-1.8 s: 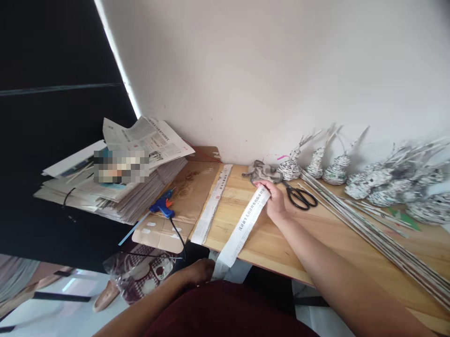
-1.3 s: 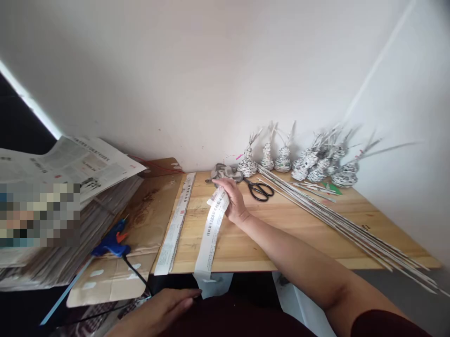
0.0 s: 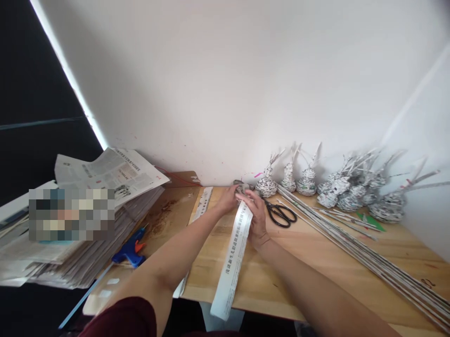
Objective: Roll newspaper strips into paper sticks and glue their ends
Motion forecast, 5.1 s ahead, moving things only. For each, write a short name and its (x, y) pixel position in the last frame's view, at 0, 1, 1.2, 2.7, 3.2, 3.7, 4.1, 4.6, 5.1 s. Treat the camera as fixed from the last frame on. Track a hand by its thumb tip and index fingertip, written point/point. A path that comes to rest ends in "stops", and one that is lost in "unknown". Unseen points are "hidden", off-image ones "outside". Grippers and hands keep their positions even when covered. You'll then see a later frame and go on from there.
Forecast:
crumpled grey cloth: (244, 187) (249, 194) (242, 195) hidden hidden (226, 195) (228, 198) (235, 196) (235, 196)
left hand: (242, 195)/(241, 188) (250, 190)/(245, 197) (243, 194)/(242, 189) unknown
right hand: (241, 208)/(237, 196) (241, 210)/(236, 203) (242, 209)/(236, 203) (245, 205)/(241, 206) (249, 206)/(245, 200) (244, 203)/(245, 193) (245, 203)/(241, 194) (235, 211)/(229, 204) (236, 210)/(228, 204)

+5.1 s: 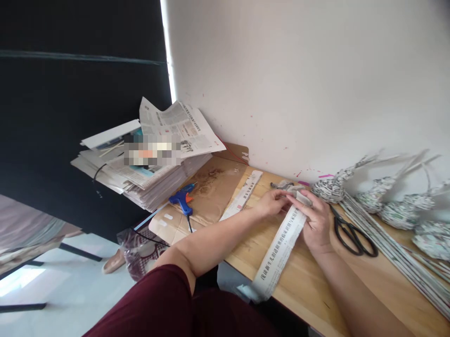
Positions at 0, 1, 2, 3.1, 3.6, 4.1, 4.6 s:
long newspaper strip with bold headline: (280, 249) (277, 250) (280, 251) (274, 241) (273, 244) (272, 241) (262, 235)
crumpled grey cloth: (290, 187) (290, 187) (290, 187) (290, 187) (295, 188) (303, 190) (284, 193)
left hand: (292, 197)/(295, 196) (183, 216)/(187, 207) (304, 217)/(302, 210) (281, 190)/(286, 191) (278, 184)/(283, 187) (275, 178)/(281, 181) (269, 171)/(275, 175)
right hand: (297, 207)/(289, 197) (297, 207)/(289, 199) (294, 208)/(296, 192) (280, 187)/(282, 195) unknown

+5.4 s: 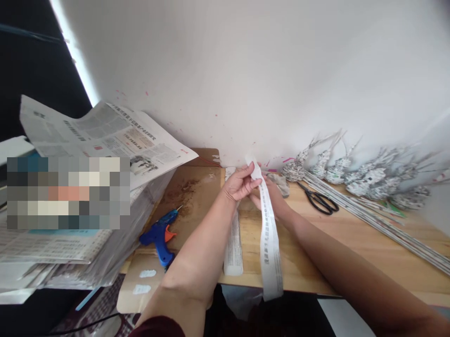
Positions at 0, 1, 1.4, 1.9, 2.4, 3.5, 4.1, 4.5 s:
long newspaper strip with bold headline: (269, 234) (259, 233) (259, 234) (258, 234) (270, 232) (263, 235) (273, 242) (272, 242)
crumpled grey cloth: (278, 183) (278, 183) (278, 183) (278, 183) (278, 183) (278, 183) (282, 173) (286, 177)
left hand: (253, 166)/(260, 166) (242, 158)/(250, 155) (241, 158)/(249, 154) (241, 158)/(248, 155) (240, 157)/(247, 153) (258, 167)/(263, 167) (275, 185)/(277, 185) (274, 184)/(277, 188)
right hand: (250, 194)/(247, 191) (229, 226)/(230, 226) (228, 229)/(227, 227) (226, 230)/(227, 226) (234, 208)/(231, 205) (251, 208)/(252, 213) (265, 182)/(266, 185) (276, 173)/(272, 181)

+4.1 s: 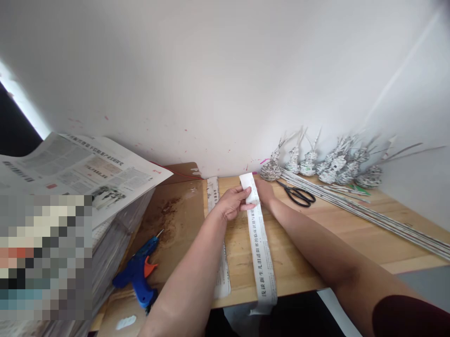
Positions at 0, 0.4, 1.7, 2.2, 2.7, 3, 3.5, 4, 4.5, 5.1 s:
crumpled grey cloth: (257, 177) (258, 181) hidden (252, 182) (249, 179) stops
right hand: (246, 186)/(248, 189) (254, 176)/(252, 184) unknown

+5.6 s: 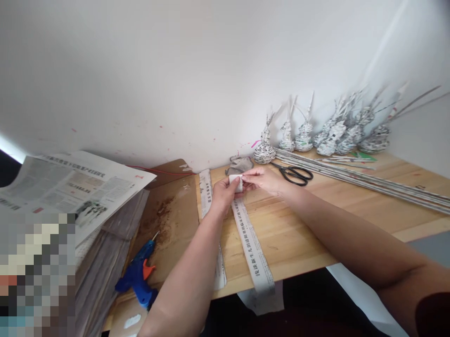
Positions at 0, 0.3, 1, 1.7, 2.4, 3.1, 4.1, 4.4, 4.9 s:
left hand: (241, 178)/(243, 178) (242, 178)/(243, 179) (243, 179)/(244, 181) (243, 178)/(245, 180) (245, 181)/(247, 184) (248, 183)/(248, 185) (244, 182)/(246, 184) (244, 182)/(247, 184) (250, 185)/(249, 185)

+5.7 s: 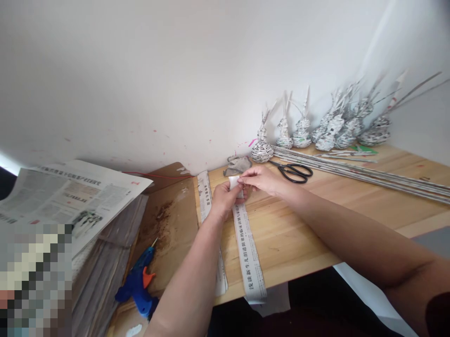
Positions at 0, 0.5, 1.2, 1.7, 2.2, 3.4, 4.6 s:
left hand: (245, 184)/(245, 186) (243, 185)/(246, 185) (240, 182)/(244, 185) (242, 183)/(246, 186) (250, 187)/(248, 183) (252, 188)/(250, 186) (253, 190)/(252, 190)
right hand: (238, 181)/(238, 183) (239, 179)/(239, 181) (239, 179)/(241, 179) (238, 179)/(244, 180) (235, 180)/(249, 180) (237, 179)/(244, 181) (236, 182)/(244, 183)

